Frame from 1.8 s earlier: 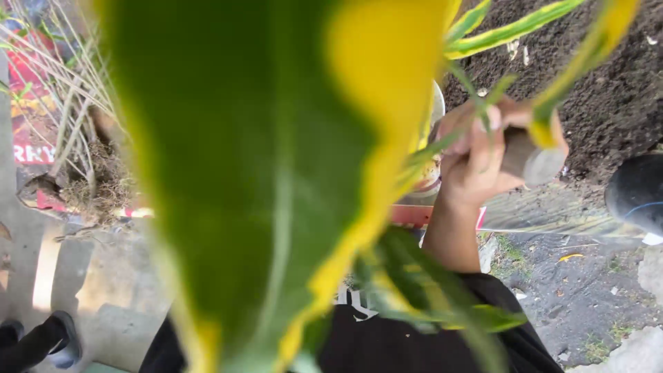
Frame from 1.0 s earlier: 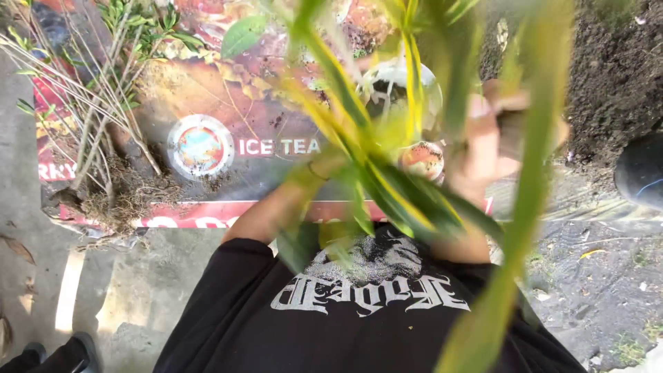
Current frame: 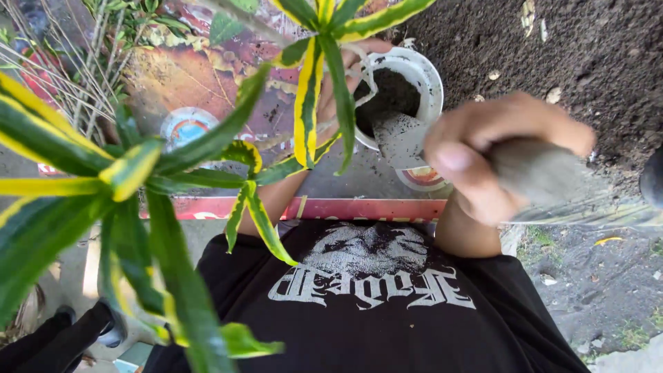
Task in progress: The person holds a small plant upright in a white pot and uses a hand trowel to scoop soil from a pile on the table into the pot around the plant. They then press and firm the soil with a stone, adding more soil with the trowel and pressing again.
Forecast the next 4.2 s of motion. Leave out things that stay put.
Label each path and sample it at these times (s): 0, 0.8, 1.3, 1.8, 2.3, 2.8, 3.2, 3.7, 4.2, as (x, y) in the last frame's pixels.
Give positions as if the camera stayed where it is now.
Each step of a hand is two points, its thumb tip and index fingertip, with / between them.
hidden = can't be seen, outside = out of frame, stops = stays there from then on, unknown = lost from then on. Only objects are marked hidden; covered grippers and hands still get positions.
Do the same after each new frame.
hand trowel with wooden handle: (466, 155) (454, 157) (436, 166) (431, 154) (425, 149) (443, 149) (442, 149) (513, 192) (526, 208)
white pot with yellow-green plant: (392, 99) (384, 115) (384, 117) (381, 104) (380, 108) (379, 116) (379, 118) (378, 112) (370, 111)
left hand: (341, 75)/(370, 52) (353, 111)/(366, 70) (347, 96)/(371, 66) (342, 128)/(338, 82) (354, 128)/(336, 79) (343, 127)/(338, 82) (344, 125)/(340, 79) (346, 112)/(345, 65) (352, 110)/(354, 67)
right hand: (454, 146)/(473, 151) (442, 154)/(467, 166) (429, 167)/(450, 174) (414, 194)/(438, 194) (391, 175)/(419, 180) (422, 173)/(451, 180) (427, 170)/(452, 179) (628, 268)/(611, 251) (547, 238)/(546, 231)

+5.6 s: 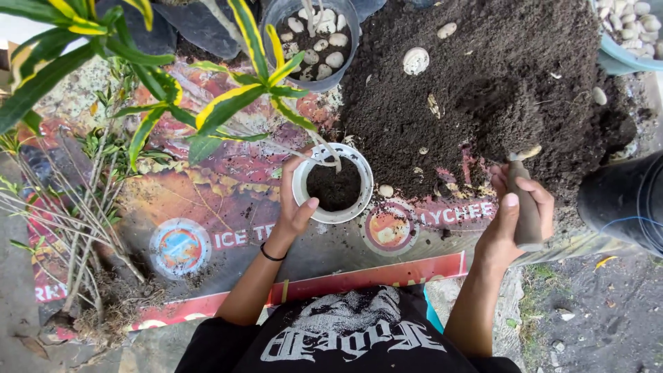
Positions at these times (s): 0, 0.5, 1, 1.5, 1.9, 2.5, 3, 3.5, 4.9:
hand trowel with wooden handle: (520, 176) (518, 192) (485, 158) (509, 152) (556, 222) (517, 197) (535, 204) (448, 190) (396, 192)
left hand: (315, 199)/(305, 156) (314, 199)/(307, 157) (313, 198)/(305, 156) (312, 199)/(305, 159) (312, 199)/(301, 160) (308, 197)/(298, 158) (314, 201)/(310, 161) (320, 199)/(317, 158) (363, 218)/(316, 169)
right hand: (511, 190)/(518, 178) (533, 213)/(532, 202) (487, 174)/(492, 164) (485, 180)/(503, 172) (598, 277)/(589, 248) (547, 225)/(539, 205) (613, 254)/(558, 237) (509, 267)/(478, 210) (397, 216)/(391, 184)

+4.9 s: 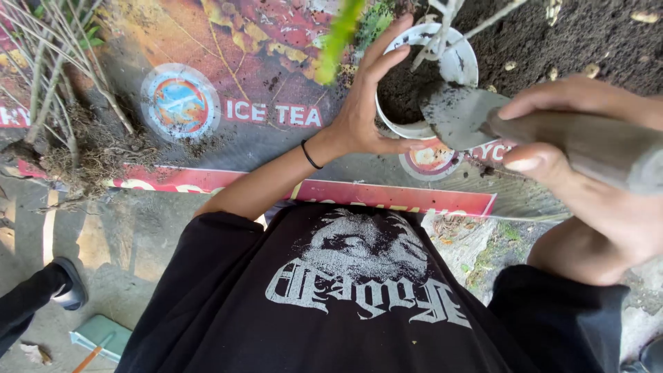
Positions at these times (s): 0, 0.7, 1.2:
hand trowel with wooden handle: (518, 126) (528, 127) (539, 112)
left hand: (426, 144)/(406, 53) (413, 143)/(401, 44) (397, 136)/(394, 21)
right hand: (506, 159)/(510, 112) (551, 173)/(538, 111) (531, 131)/(524, 98)

